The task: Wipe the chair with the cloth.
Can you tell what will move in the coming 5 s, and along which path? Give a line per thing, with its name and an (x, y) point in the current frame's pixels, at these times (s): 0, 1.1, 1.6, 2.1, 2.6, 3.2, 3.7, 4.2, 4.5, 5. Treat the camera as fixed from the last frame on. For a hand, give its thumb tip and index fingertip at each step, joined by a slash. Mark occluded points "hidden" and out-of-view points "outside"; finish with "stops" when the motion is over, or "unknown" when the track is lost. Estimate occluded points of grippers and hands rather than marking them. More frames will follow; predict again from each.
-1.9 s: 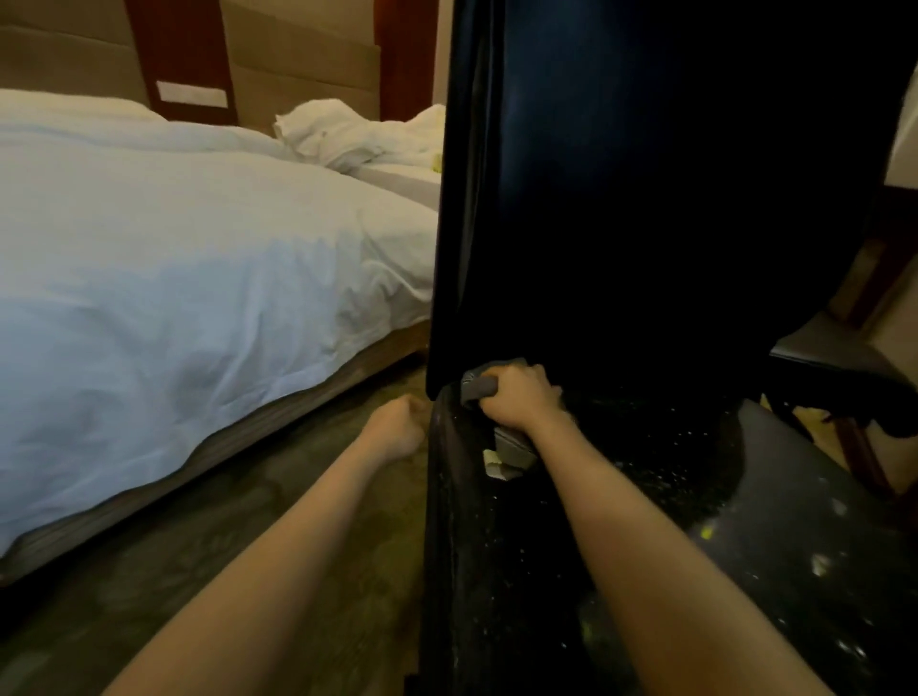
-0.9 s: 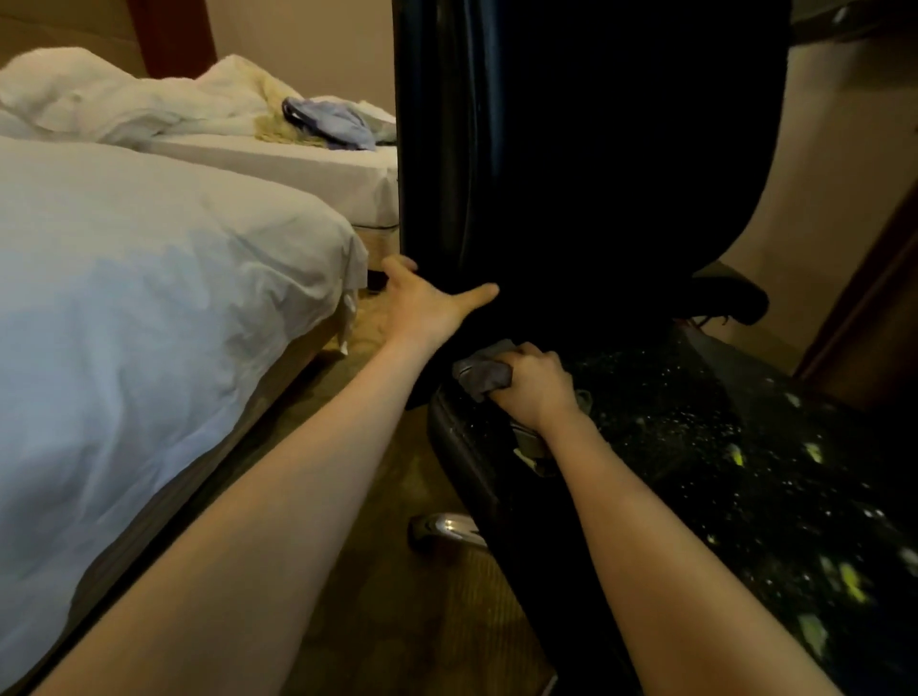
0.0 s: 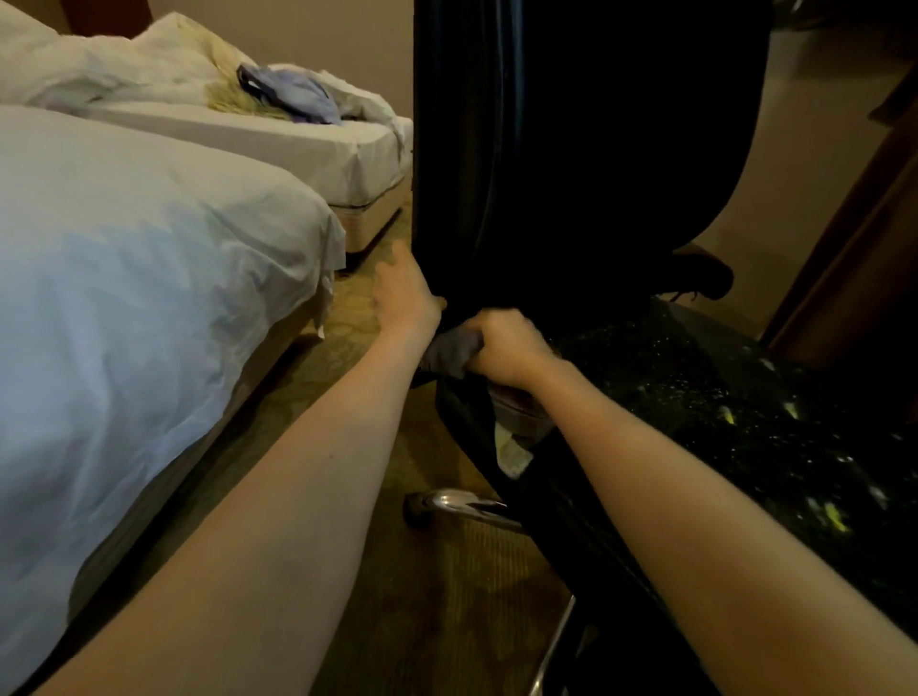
gray striped cloth: (491, 387) (510, 397) (575, 459) (551, 479) (644, 561) (747, 646) outside outside outside outside
black leather swivel chair with stained seat: (617, 337) (604, 343) (600, 344) (623, 359) (671, 398) (683, 403) (693, 422) (723, 437) (716, 439) (726, 448)
left hand: (441, 294)/(407, 255) (435, 299)/(403, 254) (434, 300)/(396, 259) (517, 394)/(521, 402) (547, 484)/(557, 464) (604, 518)/(561, 490) (619, 551)/(589, 482) (712, 577)/(663, 496) (719, 587)/(663, 518) (735, 599)/(673, 525)
right hand: (464, 354)/(457, 336) (491, 380)/(474, 375) (544, 444)/(511, 429) (531, 460)/(513, 426) (657, 555)/(602, 510) (741, 639)/(691, 620) outside/(887, 615) outside/(836, 631) outside/(821, 664) outside

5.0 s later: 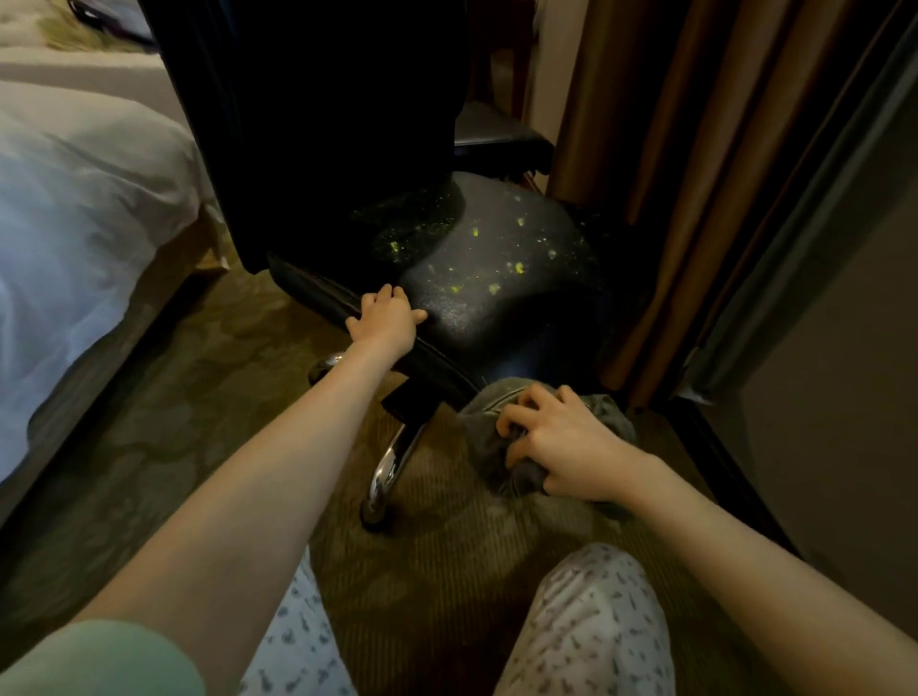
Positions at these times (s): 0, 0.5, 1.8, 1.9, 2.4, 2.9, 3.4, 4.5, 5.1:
gray striped cloth: (524, 433) (488, 394) (457, 327) (457, 321) (430, 283) (512, 281) (519, 292) (613, 320) (473, 347)
black leather swivel chair with stained seat: (404, 227) (408, 230) (412, 210) (411, 211) (406, 201) (390, 207) (420, 204) (438, 209) (440, 217)
left hand: (418, 311)/(396, 286) (417, 310)/(396, 288) (432, 347)/(364, 283) (429, 348)/(353, 280) (400, 344)/(338, 279) (396, 343)/(331, 274) (345, 324)/(295, 257) (430, 302)/(438, 300) (396, 321)/(404, 312)
right hand: (527, 468)/(502, 461) (501, 425)/(481, 404) (423, 303)/(409, 282) (431, 298)/(421, 280) (402, 253)/(396, 233) (484, 260)/(495, 244) (492, 269)/(494, 250) (614, 307)/(615, 276) (448, 394)/(436, 349)

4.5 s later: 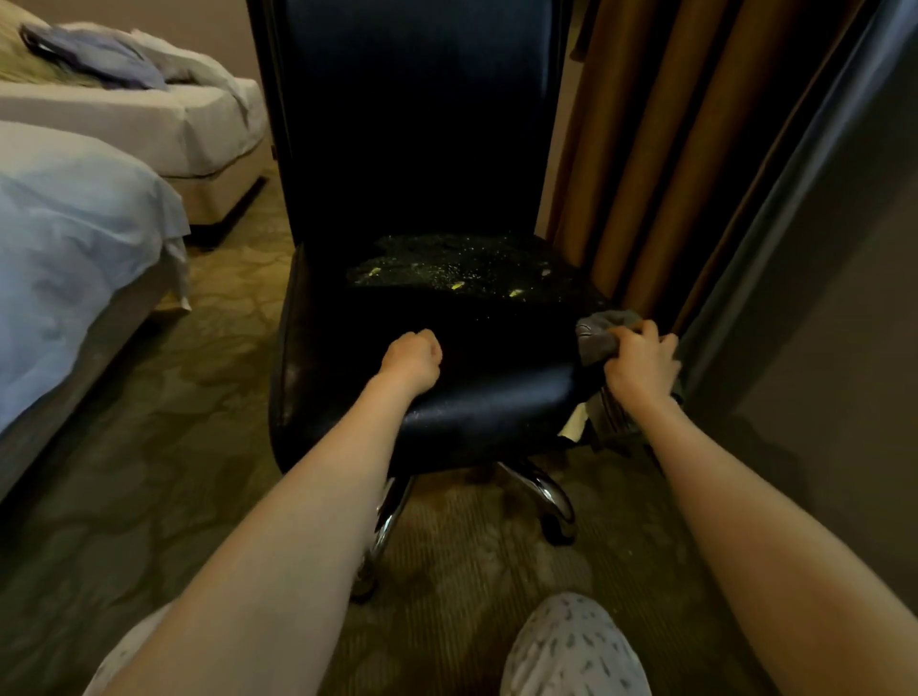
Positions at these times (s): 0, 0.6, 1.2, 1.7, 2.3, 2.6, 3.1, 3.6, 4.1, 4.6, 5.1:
gray striped cloth: (614, 370) (478, 403) (606, 404) (479, 389) (467, 370) (536, 350) (525, 367) (655, 384) (533, 376) (562, 344) (505, 326)
black leather swivel chair with stained seat: (438, 261) (441, 270) (448, 267) (443, 264) (442, 260) (443, 259) (465, 261) (473, 267) (485, 264) (489, 266) (465, 266)
left hand: (430, 356)/(437, 352) (395, 377)/(403, 367) (409, 376)/(397, 358) (408, 376)/(399, 363) (410, 379)/(394, 352) (399, 375)/(392, 365) (414, 351)/(400, 322) (455, 362)/(445, 346) (406, 359)/(401, 344) (413, 339)/(410, 317) (410, 339)/(407, 317)
right hand: (615, 358)/(613, 327) (452, 454)/(440, 407) (608, 424)/(606, 387) (454, 377)/(445, 349) (433, 341)/(419, 318) (521, 319)/(521, 302) (496, 349)/(486, 322) (654, 350)/(655, 338) (511, 362)/(491, 339) (557, 331)/(554, 306) (498, 321)/(490, 292)

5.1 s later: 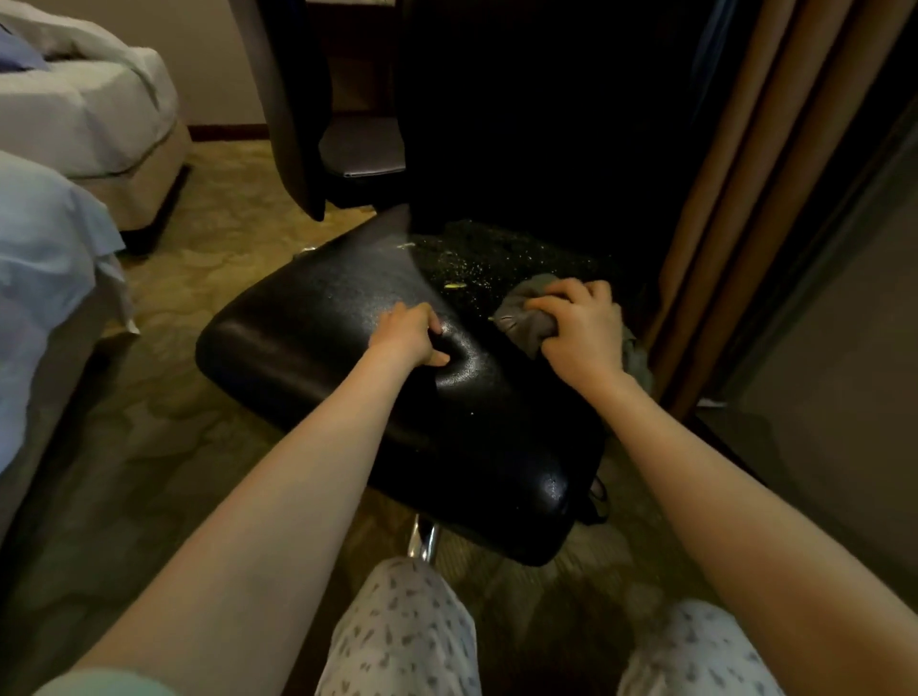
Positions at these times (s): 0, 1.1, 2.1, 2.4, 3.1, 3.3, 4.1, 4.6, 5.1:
gray striped cloth: (556, 330) (499, 425) (500, 389) (504, 456) (503, 441) (490, 450) (503, 401) (537, 539) (607, 524)
black leather swivel chair with stained seat: (495, 265) (503, 275) (516, 278) (521, 276) (529, 285) (532, 284) (538, 284) (532, 276) (546, 283)
left hand: (444, 355)/(435, 329) (399, 377)/(408, 355) (405, 369)/(405, 358) (403, 381)/(402, 361) (384, 382)/(398, 371) (385, 394)/(396, 377) (378, 445)/(379, 388) (367, 460)/(368, 400) (396, 448)/(373, 376)
right hand: (548, 325)/(532, 293) (477, 471)/(429, 465) (457, 391)/(423, 359) (472, 494)/(431, 489) (449, 427)/(423, 398) (435, 467)/(413, 424) (452, 376)/(441, 348) (483, 594)/(470, 584) (579, 539)/(550, 548)

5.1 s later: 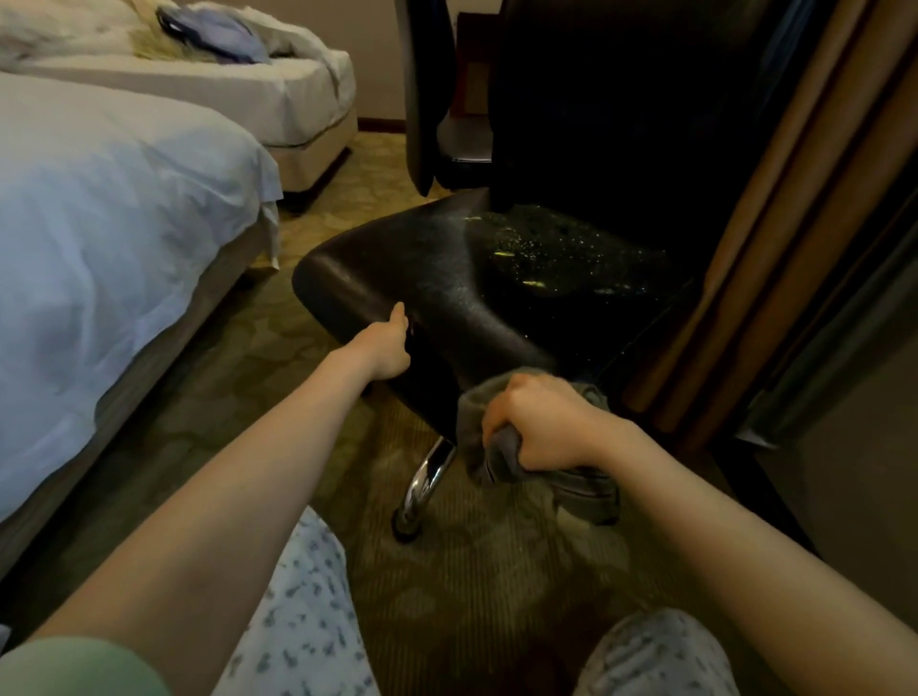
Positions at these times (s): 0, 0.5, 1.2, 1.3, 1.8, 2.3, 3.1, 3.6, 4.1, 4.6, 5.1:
gray striped cloth: (534, 442) (542, 375) (480, 389) (490, 391) (525, 449) (679, 371) (575, 320) (591, 329) (515, 324) (455, 309) (423, 280)
black leather swivel chair with stained seat: (559, 251) (555, 251) (552, 254) (555, 252) (558, 253) (557, 244) (519, 231) (513, 225) (535, 238) (574, 247) (564, 245)
left hand: (400, 355)/(401, 300) (423, 342)/(427, 303) (405, 346)/(419, 309) (397, 349)/(418, 313) (431, 337)/(439, 312) (494, 336)/(485, 293) (483, 329)/(453, 284) (471, 332)/(429, 274) (436, 313)/(397, 246) (355, 303)/(363, 275) (362, 315)/(345, 263)
right hand: (504, 444)/(481, 446) (511, 341)/(491, 324) (446, 372)/(428, 349) (439, 382)/(428, 351) (480, 478)/(451, 455) (676, 337)/(671, 315) (564, 277)/(556, 257) (583, 293)/(586, 277) (494, 294)/(489, 279) (426, 291)/(404, 278) (416, 254)/(388, 246)

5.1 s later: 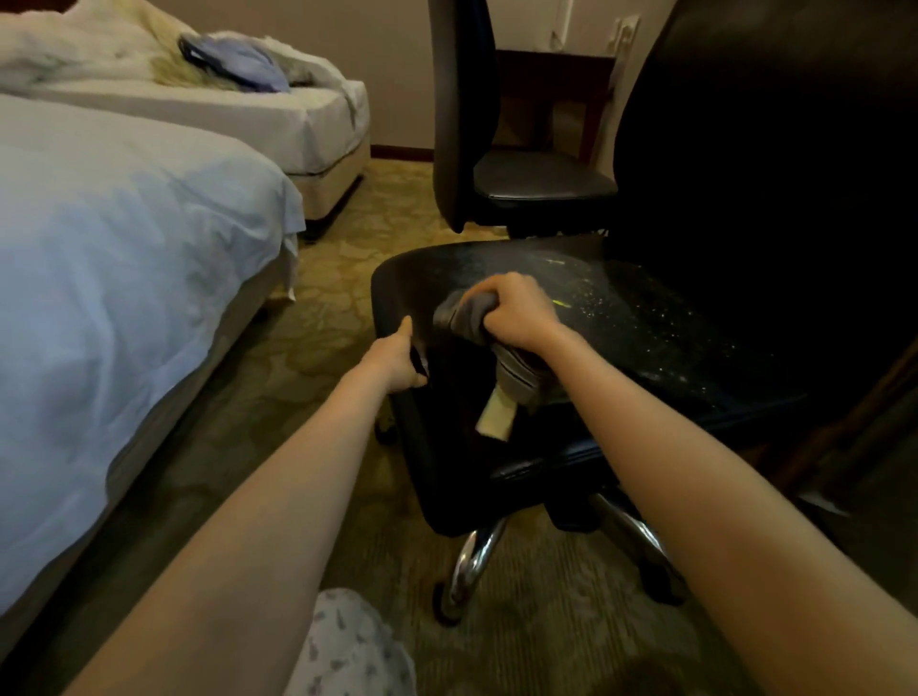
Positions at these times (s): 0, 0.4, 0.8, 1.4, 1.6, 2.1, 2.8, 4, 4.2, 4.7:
gray striped cloth: (499, 344) (496, 370) (562, 462) (597, 401) (644, 395) (586, 324) (539, 277) (573, 319) (658, 346) (556, 333)
black leather swivel chair with stained seat: (660, 309) (657, 311) (677, 313) (665, 304) (651, 300) (652, 301) (630, 299) (648, 303) stops
left hand: (423, 380)/(401, 317) (417, 382)/(402, 351) (420, 380)/(404, 329) (509, 353)/(485, 321) (514, 355)/(489, 330) (493, 282)/(487, 251) (494, 276)/(497, 250) (498, 315)/(491, 278) (499, 309)/(490, 277) (511, 329)/(502, 304)
right hand: (493, 316)/(460, 305) (474, 365)/(441, 361) (535, 448)/(513, 452) (567, 362)/(559, 331) (624, 356)/(629, 333) (580, 279)/(584, 249) (524, 248)/(528, 237) (555, 289)/(556, 268) (640, 309)/(647, 289) (537, 302)/(533, 282)

